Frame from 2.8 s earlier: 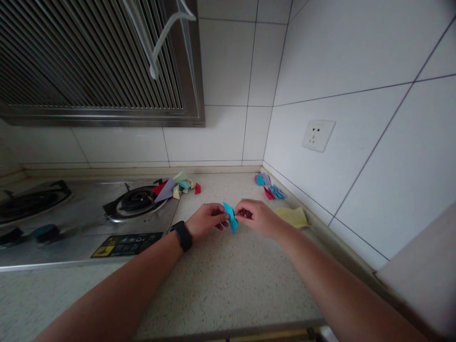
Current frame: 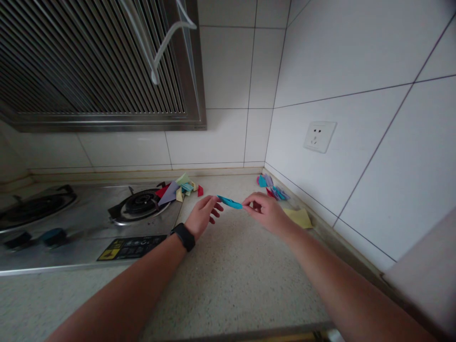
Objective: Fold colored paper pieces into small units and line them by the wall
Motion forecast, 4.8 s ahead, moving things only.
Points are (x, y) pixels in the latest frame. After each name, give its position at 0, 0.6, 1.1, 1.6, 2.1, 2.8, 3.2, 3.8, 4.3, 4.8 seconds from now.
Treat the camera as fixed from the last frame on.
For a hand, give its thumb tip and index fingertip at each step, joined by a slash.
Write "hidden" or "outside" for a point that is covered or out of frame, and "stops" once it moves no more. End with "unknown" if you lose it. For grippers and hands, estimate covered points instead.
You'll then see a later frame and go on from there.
small folded blue paper boat: (230, 202) (229, 205) (262, 187) (265, 193) stops
left hand: (217, 197)/(222, 203) (218, 198)/(219, 200) (223, 203)/(229, 213) (228, 210)/(232, 224) (232, 215)/(235, 229) (234, 219)/(235, 233) (234, 220)/(235, 233) (234, 221)/(235, 234) (235, 223)/(234, 235) (235, 225)/(235, 237)
right hand: (245, 206)/(244, 206) (247, 211)/(241, 209) (266, 202)/(264, 196) (265, 205)/(269, 206) (261, 205)/(271, 208) (261, 205)/(272, 210) (260, 204)/(270, 208) (261, 205)/(270, 209) (262, 204)/(273, 210) (261, 205)/(274, 211)

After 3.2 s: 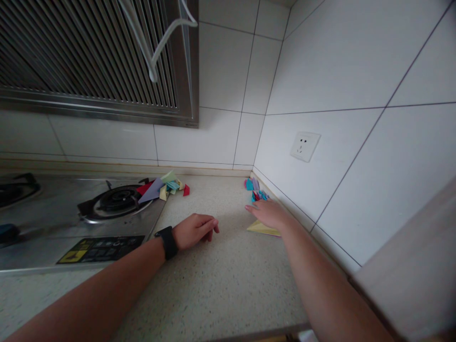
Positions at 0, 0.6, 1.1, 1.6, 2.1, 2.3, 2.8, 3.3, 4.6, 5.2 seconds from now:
left hand: (218, 222)/(218, 235) (218, 223)/(218, 236) (219, 225)/(217, 237) (219, 227)/(218, 239) (219, 228)/(218, 239) (220, 229)/(218, 239) (220, 229)/(217, 239) (220, 229)/(213, 240) (215, 229)/(212, 235) (168, 190)/(169, 180)
right hand: (246, 207)/(254, 211) (246, 208)/(255, 212) (247, 207)/(257, 213) (247, 207)/(258, 214) (248, 207)/(258, 214) (248, 207)/(258, 214) (226, 228)/(223, 226) (223, 234)/(221, 236) (222, 233)/(218, 235) (223, 233)/(217, 234)

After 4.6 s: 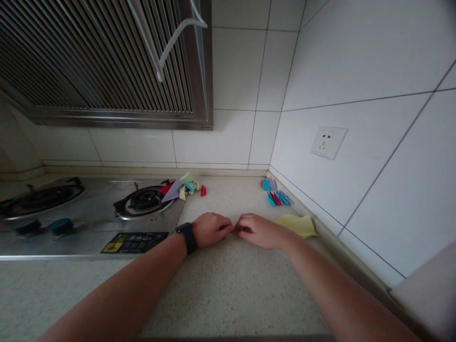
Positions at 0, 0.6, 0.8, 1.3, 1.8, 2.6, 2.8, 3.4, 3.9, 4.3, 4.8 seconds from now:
lavender paper airplane: (172, 191) (176, 187) (177, 186) (178, 187) (179, 177) (238, 201) (234, 197) (234, 196) (238, 201) stops
left hand: (233, 229)/(230, 235) (187, 191)/(187, 181) (179, 197)/(178, 188) (174, 197)/(174, 194) (176, 188)/(175, 178) (225, 207)/(227, 205) (226, 208)/(226, 207) (228, 210)/(226, 204) (232, 219)/(228, 215) stops
right hand: (240, 234)/(236, 235) (241, 233)/(235, 234) (241, 234)/(235, 235) (241, 235)/(235, 235) (241, 236)/(235, 234) (243, 229)/(234, 221) (244, 227)/(234, 215) (248, 215)/(241, 211) stops

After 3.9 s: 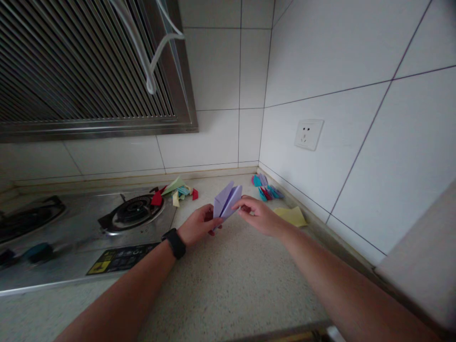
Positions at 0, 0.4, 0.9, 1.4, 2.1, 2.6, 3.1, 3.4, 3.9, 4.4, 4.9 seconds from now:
left hand: (224, 220)/(220, 216) (223, 218)/(221, 213) (223, 219)/(222, 215) (221, 219)/(220, 215) (217, 213)/(218, 209) (215, 210)/(216, 206) (216, 211)/(216, 207) (216, 212)/(218, 208) (221, 221)/(219, 217) (222, 223)/(215, 220) (222, 227)/(218, 222)

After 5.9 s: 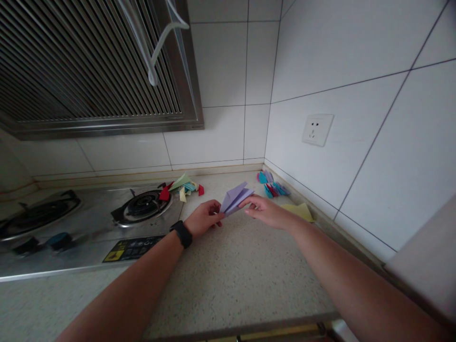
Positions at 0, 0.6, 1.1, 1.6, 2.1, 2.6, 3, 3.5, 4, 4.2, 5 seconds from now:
left hand: (227, 216)/(222, 213) (225, 213)/(220, 211) (222, 207)/(217, 206) (220, 205)/(214, 203) (220, 205)/(215, 204) (221, 207)/(217, 206) stops
right hand: (246, 211)/(240, 208) (245, 212)/(240, 209) (245, 216)/(239, 213) (245, 218)/(240, 216) stops

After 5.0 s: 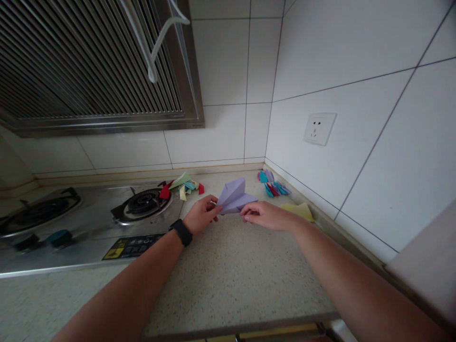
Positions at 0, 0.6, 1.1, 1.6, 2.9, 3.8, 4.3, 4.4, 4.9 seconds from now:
left hand: (224, 207)/(220, 207) (224, 207)/(220, 207) (220, 202)/(215, 201) (221, 205)/(219, 201) (231, 220)/(229, 212) (230, 216)/(228, 216) stops
right hand: (245, 218)/(241, 218) (245, 219)/(241, 218) (245, 218)/(241, 217) (245, 212)/(239, 208) (242, 212)/(238, 209) (246, 206)/(245, 209) stops

